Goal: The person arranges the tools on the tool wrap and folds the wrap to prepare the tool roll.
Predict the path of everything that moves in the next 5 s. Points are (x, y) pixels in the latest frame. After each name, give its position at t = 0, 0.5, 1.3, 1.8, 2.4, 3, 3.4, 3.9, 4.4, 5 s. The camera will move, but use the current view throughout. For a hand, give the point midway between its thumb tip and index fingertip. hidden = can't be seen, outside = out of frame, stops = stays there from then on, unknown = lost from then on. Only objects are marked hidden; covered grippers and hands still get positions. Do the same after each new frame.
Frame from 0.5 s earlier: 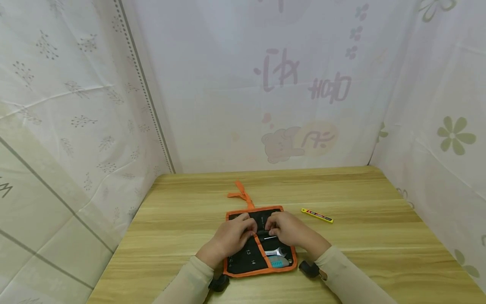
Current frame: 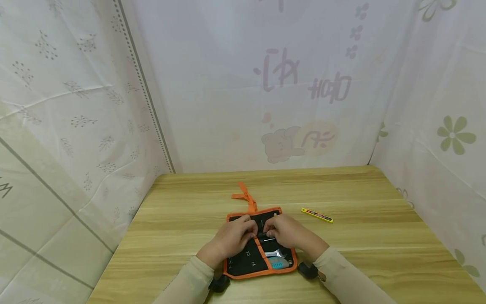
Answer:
right hand: (260, 236) (259, 238) (267, 238) (265, 239) (266, 238) (270, 238) (266, 239) (263, 240) (268, 239) (264, 241)

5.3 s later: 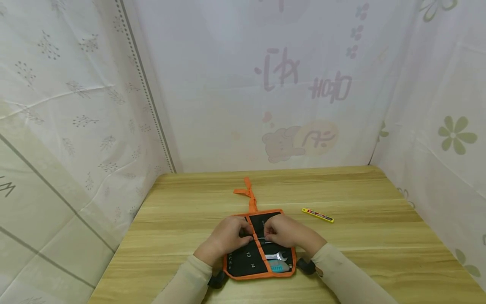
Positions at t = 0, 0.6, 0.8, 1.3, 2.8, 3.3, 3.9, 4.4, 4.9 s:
right hand: (260, 242) (256, 242) (256, 242) (256, 241) (288, 212) (304, 210) (317, 218) (319, 221) (314, 216)

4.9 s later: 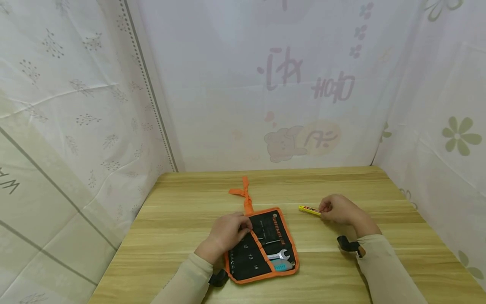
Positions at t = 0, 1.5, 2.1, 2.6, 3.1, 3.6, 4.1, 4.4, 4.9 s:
yellow blade case: (312, 211) (289, 206) (284, 210) (280, 214) (277, 218) (274, 223) (272, 225) stops
right hand: (315, 216) (290, 211) (285, 214) (282, 217) (279, 221) (276, 225) (274, 227) (272, 228) (268, 229)

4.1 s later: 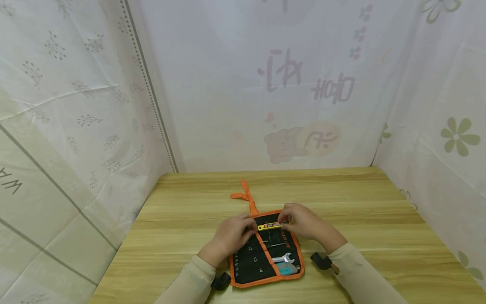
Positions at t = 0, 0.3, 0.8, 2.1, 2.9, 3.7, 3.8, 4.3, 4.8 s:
yellow blade case: (272, 225) (270, 227) (269, 228) (267, 232) (268, 230) (265, 231) stops
right hand: (274, 228) (272, 229) (268, 230) (261, 234) (270, 230) (263, 233) stops

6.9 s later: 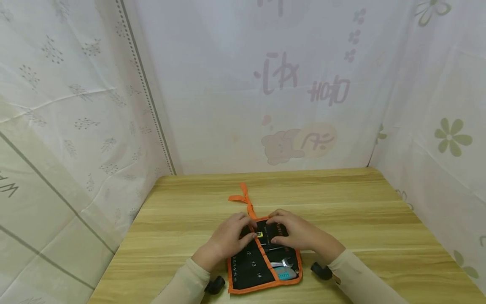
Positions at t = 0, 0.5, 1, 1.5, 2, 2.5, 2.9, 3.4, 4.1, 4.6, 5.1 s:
black tool wrap with orange trim: (264, 253) (264, 254) (264, 254) (265, 254) (266, 244) (265, 238) stops
left hand: (250, 233) (244, 236) (238, 250) (239, 255) unknown
right hand: (263, 233) (272, 239) (276, 246) (278, 252) (279, 246) (278, 239) unknown

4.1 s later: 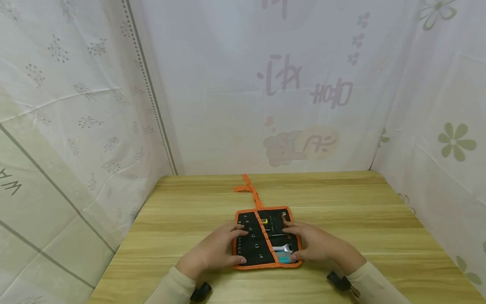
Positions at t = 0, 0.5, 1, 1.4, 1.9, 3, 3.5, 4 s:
left hand: (241, 247) (240, 258) (239, 259) (239, 255) (237, 254) (237, 247) (237, 250) (239, 254)
right hand: (280, 246) (282, 258) (282, 256) (282, 253) (283, 248) (286, 249) (285, 249) (284, 254)

